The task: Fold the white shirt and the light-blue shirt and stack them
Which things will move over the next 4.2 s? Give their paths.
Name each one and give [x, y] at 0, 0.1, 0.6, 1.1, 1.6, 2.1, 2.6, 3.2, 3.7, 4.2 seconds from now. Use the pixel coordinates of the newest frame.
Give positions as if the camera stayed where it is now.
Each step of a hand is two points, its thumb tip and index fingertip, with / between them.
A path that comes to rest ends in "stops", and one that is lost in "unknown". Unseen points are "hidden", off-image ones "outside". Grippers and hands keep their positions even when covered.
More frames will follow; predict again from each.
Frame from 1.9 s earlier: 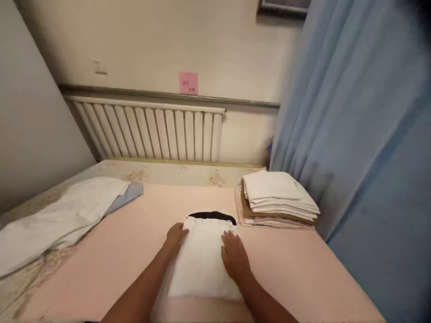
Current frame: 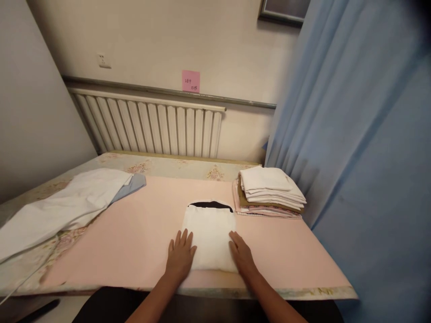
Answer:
left hand: [193, 244]/[193, 233] [199, 243]/[199, 230] [207, 246]/[209, 235] [208, 246]/[210, 234] unknown
right hand: [231, 242]/[229, 233] [229, 242]/[225, 231] [214, 255]/[210, 242] [249, 246]/[243, 241] [242, 256]/[237, 249] [243, 271]/[235, 253] [244, 264]/[239, 255] [222, 265]/[214, 249] unknown

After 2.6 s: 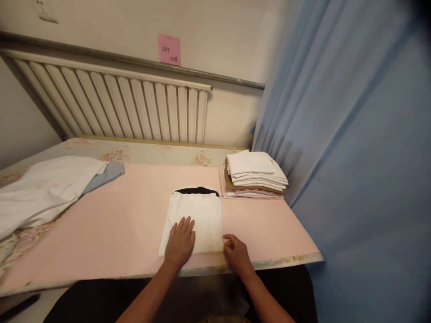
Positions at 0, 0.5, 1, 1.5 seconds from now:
left hand: [193, 232]/[195, 221] [193, 233]/[194, 222] [172, 218]/[169, 220] [179, 210]/[178, 212]
right hand: [228, 245]/[223, 237] [206, 249]/[199, 234] unknown

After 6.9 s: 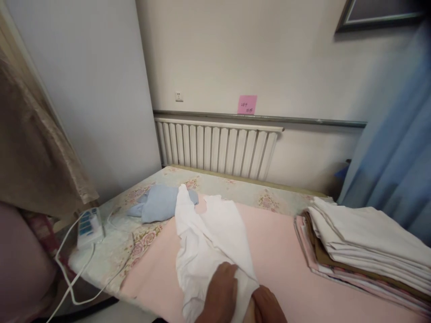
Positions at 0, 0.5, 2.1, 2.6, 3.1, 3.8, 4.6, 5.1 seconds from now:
white long-sleeved shirt: [214, 249] [215, 263] [242, 295] [231, 275] [253, 293] [251, 308] [242, 261] [241, 272]
left hand: [232, 282]/[237, 270] [186, 291]/[182, 284] [191, 302]/[193, 292] unknown
right hand: [258, 300]/[248, 296] [259, 276]/[261, 269] [263, 253]/[260, 245] [219, 238]/[219, 235] [270, 246]/[263, 243] [318, 306]/[302, 295] [296, 284]/[293, 271] [304, 296]/[298, 281]

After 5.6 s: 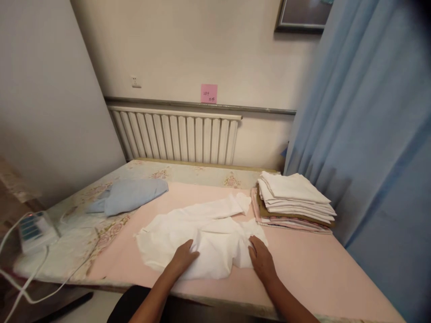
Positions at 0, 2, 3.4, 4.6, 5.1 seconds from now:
white long-sleeved shirt: [204, 240] [201, 249] [201, 223] [211, 223] [211, 227]
right hand: [251, 247]/[250, 238] [251, 236]/[249, 227] [226, 248]/[224, 250] [246, 215]/[248, 221] [237, 240]/[242, 243]

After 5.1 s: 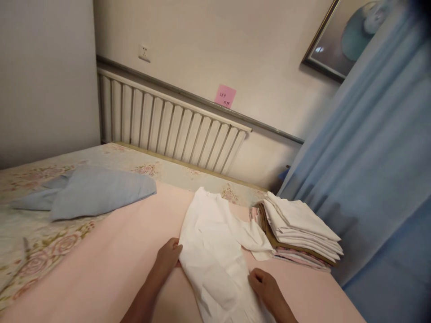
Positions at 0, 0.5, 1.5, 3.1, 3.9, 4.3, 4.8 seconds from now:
white long-sleeved shirt: [215, 254] [218, 257] [182, 265] [218, 253] [217, 260] [211, 268] [212, 269]
left hand: [181, 246]/[184, 242] [176, 244]/[179, 239] [113, 235]/[128, 227] [188, 260]/[188, 255] [172, 274]/[178, 277] [163, 257]/[167, 254] [171, 249]/[174, 245]
right hand: [250, 278]/[257, 284] [255, 263]/[258, 271] [232, 243]/[229, 235] unknown

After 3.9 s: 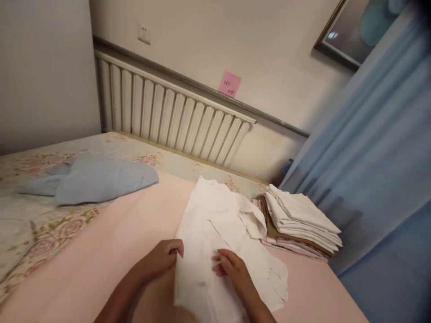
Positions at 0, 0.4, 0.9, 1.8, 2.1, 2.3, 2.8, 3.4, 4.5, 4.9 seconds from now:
white long-sleeved shirt: [219, 247] [213, 254] [213, 255] [210, 251] stops
left hand: [175, 259]/[181, 262] [166, 242]/[169, 240] [174, 236]/[177, 232] [176, 232]/[177, 233] stops
right hand: [220, 258]/[216, 253] [225, 277]/[219, 275] [266, 275]/[259, 266] [196, 179]/[194, 172] [211, 233]/[207, 234] [209, 236]/[205, 235] [211, 237]/[205, 234] stops

